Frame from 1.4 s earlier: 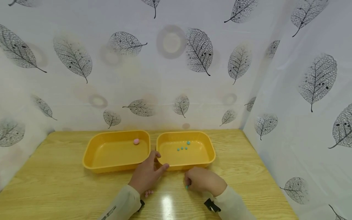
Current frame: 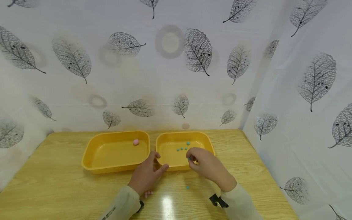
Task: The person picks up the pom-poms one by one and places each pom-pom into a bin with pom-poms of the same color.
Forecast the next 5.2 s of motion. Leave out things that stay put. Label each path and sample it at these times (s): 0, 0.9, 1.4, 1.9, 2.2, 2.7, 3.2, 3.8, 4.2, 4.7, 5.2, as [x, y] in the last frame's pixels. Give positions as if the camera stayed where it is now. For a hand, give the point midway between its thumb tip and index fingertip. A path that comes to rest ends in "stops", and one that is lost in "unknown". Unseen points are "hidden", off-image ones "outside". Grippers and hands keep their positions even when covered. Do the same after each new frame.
small blue pom-pom: [189, 159] [194, 151] [194, 152] [194, 151] [194, 152] [195, 152] hidden hidden hidden hidden [180, 150]
right hand: [188, 161] [193, 153] [194, 153] [193, 153] [193, 154] [194, 153] [196, 140] [188, 138] [186, 147] [184, 150] [178, 144]

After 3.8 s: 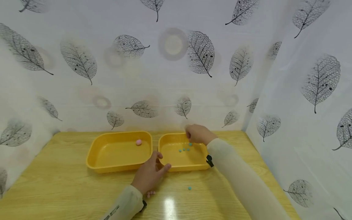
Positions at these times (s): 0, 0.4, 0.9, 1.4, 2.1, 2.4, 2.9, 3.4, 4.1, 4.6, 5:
right hand: [190, 139] [188, 148] [186, 151] [181, 145] [192, 161] [192, 165] [191, 176] [191, 187] stops

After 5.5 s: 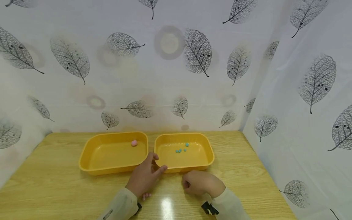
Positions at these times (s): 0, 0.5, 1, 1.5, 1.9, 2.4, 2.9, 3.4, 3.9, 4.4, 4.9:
right hand: [187, 191] [187, 191] [186, 190] [185, 189] [184, 190] [184, 190] [183, 188] [186, 165] [191, 148] [191, 130] [187, 142]

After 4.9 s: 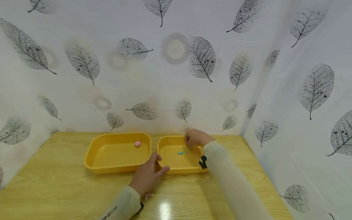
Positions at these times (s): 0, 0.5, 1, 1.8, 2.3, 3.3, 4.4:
smaller yellow bin: [186, 154] [186, 154] [186, 154] [187, 154] [200, 152] [204, 152] [204, 152]
larger yellow bin: [119, 152] [119, 152] [119, 152] [119, 152] [119, 152] [134, 152] [140, 153]
left hand: [165, 164] [165, 164] [165, 164] [139, 142] [79, 142] [105, 144] [111, 146]
right hand: [189, 144] [187, 150] [183, 151] [178, 171] [192, 168] [170, 178] [147, 198]

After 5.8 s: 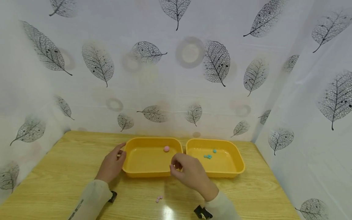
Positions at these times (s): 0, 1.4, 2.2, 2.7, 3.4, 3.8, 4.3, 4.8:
small pink pom-pom: hidden [176, 148] hidden hidden [162, 161] stops
right hand: [172, 168] [174, 149] [160, 148] [164, 155] [166, 164] [165, 182] [160, 197] [158, 201]

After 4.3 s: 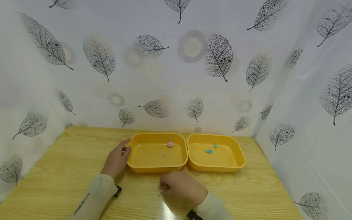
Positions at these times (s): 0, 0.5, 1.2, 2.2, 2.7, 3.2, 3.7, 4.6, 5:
small pink pom-pom: [162, 190] hidden hidden hidden [180, 156] [183, 155] stops
right hand: [162, 191] [160, 195] [160, 195] [172, 170] [179, 158] [182, 157] stops

